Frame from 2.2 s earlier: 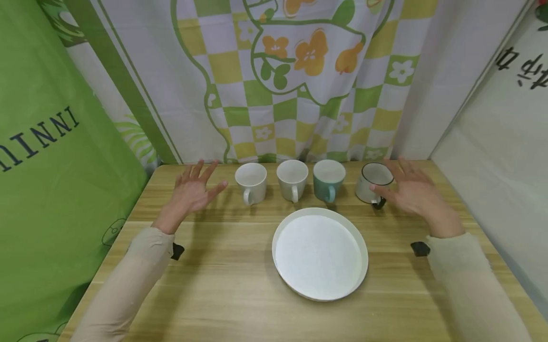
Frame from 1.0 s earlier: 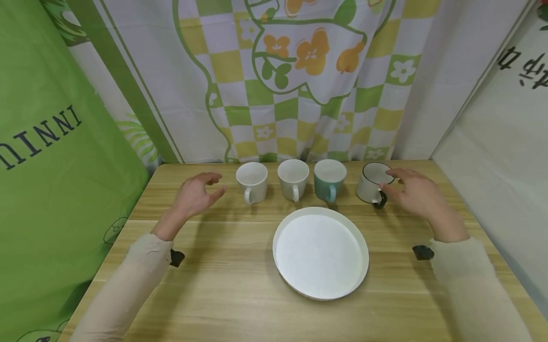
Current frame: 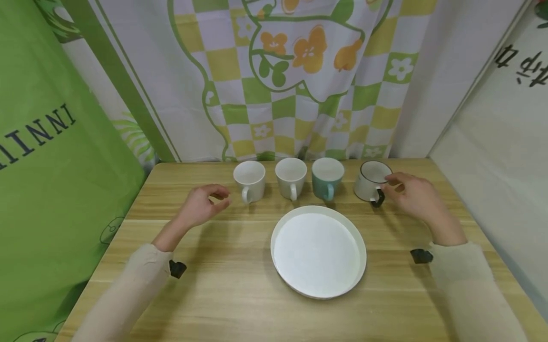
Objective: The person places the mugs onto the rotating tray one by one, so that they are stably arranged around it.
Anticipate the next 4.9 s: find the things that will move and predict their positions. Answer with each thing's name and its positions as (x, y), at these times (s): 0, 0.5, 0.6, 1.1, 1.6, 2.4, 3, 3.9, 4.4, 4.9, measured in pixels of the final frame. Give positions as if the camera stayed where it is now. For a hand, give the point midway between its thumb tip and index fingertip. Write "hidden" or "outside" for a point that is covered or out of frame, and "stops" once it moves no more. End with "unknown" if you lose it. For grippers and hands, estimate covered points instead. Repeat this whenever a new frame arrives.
left hand: (235, 197) (241, 204) (242, 206) (253, 216) (257, 221) (269, 228) (273, 231) (278, 233) stops
right hand: (386, 182) (386, 185) (386, 185) (388, 186) (388, 187) (386, 190) (381, 191) stops

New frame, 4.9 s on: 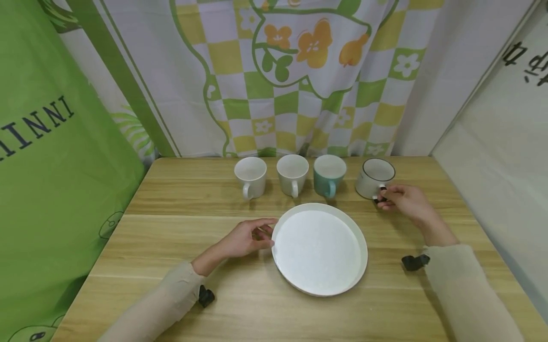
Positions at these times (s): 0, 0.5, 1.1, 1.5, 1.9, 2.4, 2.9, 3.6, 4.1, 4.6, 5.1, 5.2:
white mug with black rim and handle: (375, 180) (373, 181) (375, 181) (374, 182) (370, 184) (363, 188) (349, 196) (330, 204) (318, 211) (314, 213) stops
right hand: (383, 192) (384, 192) (389, 194) (391, 194) (390, 199) (386, 205) (373, 211) (355, 217) (343, 220) (338, 224) stops

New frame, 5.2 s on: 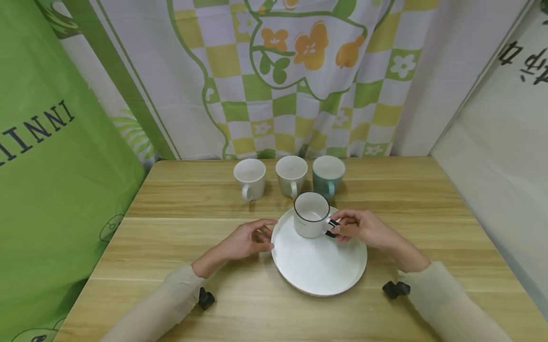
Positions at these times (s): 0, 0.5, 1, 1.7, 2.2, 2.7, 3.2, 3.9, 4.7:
right hand: (336, 224) (341, 216) (339, 210) (349, 202) (353, 200) (355, 199) (356, 197) (353, 194) (348, 190)

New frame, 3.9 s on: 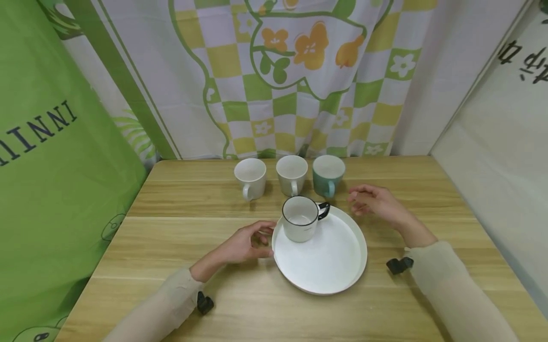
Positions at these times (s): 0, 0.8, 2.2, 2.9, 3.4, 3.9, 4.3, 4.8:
right hand: (353, 193) (348, 189) (335, 190) (342, 188) stops

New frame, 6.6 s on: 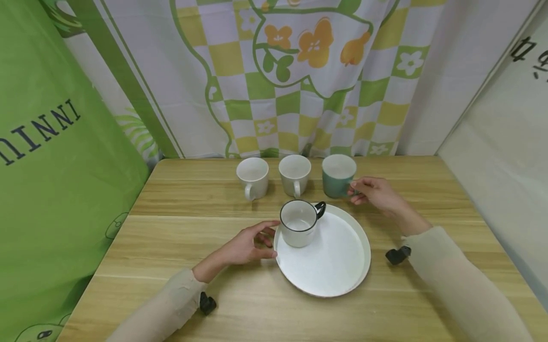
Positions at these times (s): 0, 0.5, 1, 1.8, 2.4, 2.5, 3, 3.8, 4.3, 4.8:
teal mug with white interior: (338, 176) (343, 176) (346, 179) (349, 196) (346, 207) (345, 211) (339, 217) stops
right hand: (353, 186) (359, 187) (365, 194) (372, 215) (371, 227) (369, 229) (364, 234) (362, 227) (364, 221) (365, 221)

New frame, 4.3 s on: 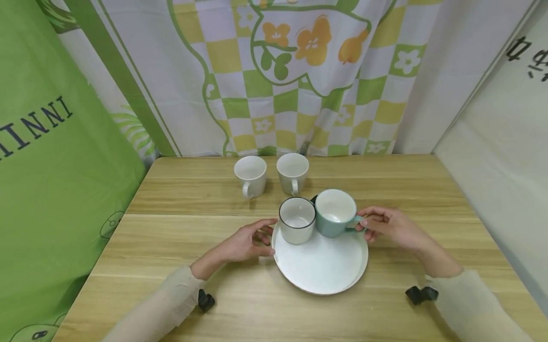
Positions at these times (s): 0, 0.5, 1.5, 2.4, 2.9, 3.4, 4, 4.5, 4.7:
left hand: (279, 235) (280, 235) (280, 235) (279, 234) (276, 229) (264, 214) (252, 201) (246, 194) (247, 192)
right hand: (361, 219) (362, 219) (363, 214) (363, 213) (365, 218) (366, 227) (365, 234) stops

